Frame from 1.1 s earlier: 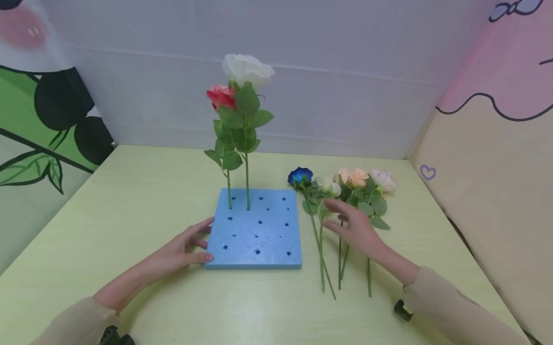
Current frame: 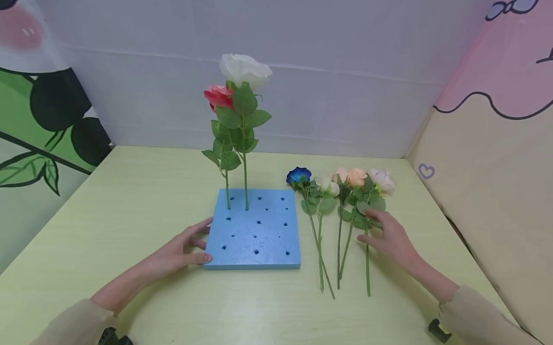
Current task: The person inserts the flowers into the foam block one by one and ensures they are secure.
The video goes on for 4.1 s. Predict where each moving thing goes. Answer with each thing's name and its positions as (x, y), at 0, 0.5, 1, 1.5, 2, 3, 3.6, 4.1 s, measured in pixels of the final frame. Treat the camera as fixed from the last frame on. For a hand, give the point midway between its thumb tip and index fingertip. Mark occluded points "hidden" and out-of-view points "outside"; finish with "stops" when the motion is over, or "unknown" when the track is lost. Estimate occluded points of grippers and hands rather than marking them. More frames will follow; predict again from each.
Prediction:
large pale pink rose: (369, 213) (369, 215) (370, 215) (369, 215) (371, 214) (373, 213) (375, 209) (379, 195)
right hand: (354, 223) (360, 230) (361, 233) (359, 234) (363, 234) (366, 233) (372, 226) (372, 214)

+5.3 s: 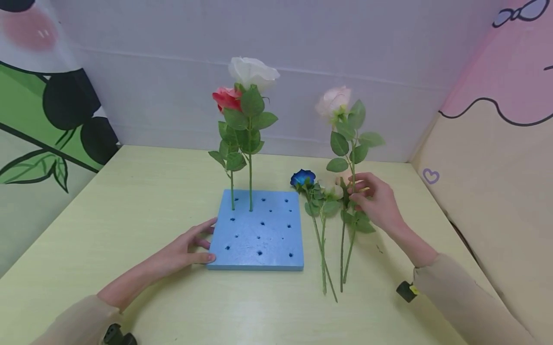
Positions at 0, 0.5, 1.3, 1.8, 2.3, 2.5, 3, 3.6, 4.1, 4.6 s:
large pale pink rose: (353, 156) (332, 147) (314, 137) (297, 131) (287, 123) (284, 122) (278, 125) (275, 129) stops
right hand: (342, 187) (324, 179) (304, 173) (288, 170) (276, 163) (272, 163) (265, 164) (264, 168) (263, 171) (263, 173)

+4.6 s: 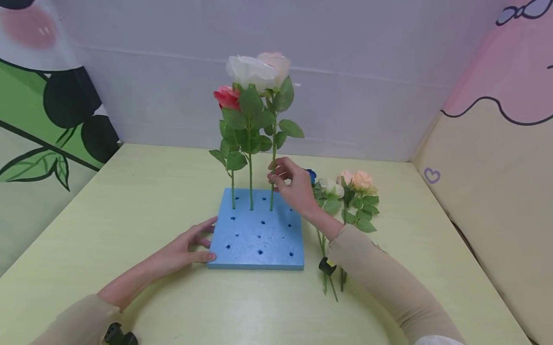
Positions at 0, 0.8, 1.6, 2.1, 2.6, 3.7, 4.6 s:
right hand: (263, 172) (265, 172) (265, 172) (269, 173) (274, 176) (297, 189) (336, 202)

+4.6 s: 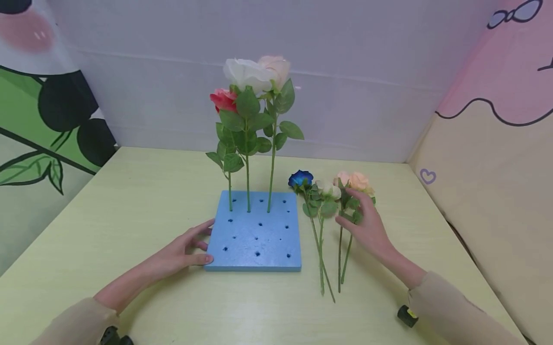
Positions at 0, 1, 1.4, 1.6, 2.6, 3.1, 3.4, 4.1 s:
open peach rose: (354, 218) (355, 219) (361, 219) (364, 218) (375, 215) (386, 199) (387, 183) (365, 157)
right hand: (333, 203) (345, 227) (352, 228) (357, 228) (372, 229) (385, 215) (386, 204) (358, 186)

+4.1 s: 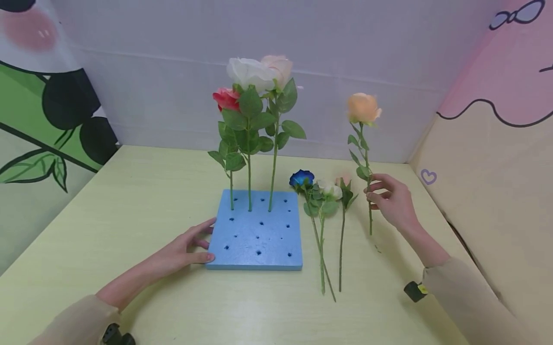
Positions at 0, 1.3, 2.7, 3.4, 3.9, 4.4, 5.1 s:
open peach rose: (366, 157) (315, 139) (301, 139) (301, 141) stops
right hand: (359, 186) (299, 172) (287, 172) (286, 176) (282, 181) stops

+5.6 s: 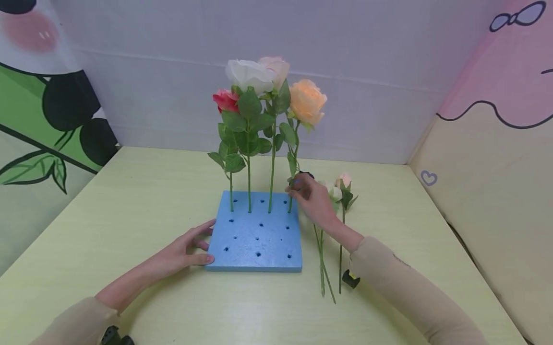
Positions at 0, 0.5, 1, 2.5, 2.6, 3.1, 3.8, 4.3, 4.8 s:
peach-pink rosebud with dark stem: (344, 220) (344, 220) (344, 220) (343, 229) (343, 229) (345, 227) (352, 209) (357, 172) (348, 149)
right hand: (282, 187) (287, 197) (305, 208) (335, 220) (335, 220) (337, 220) (342, 211) (344, 185) (330, 175)

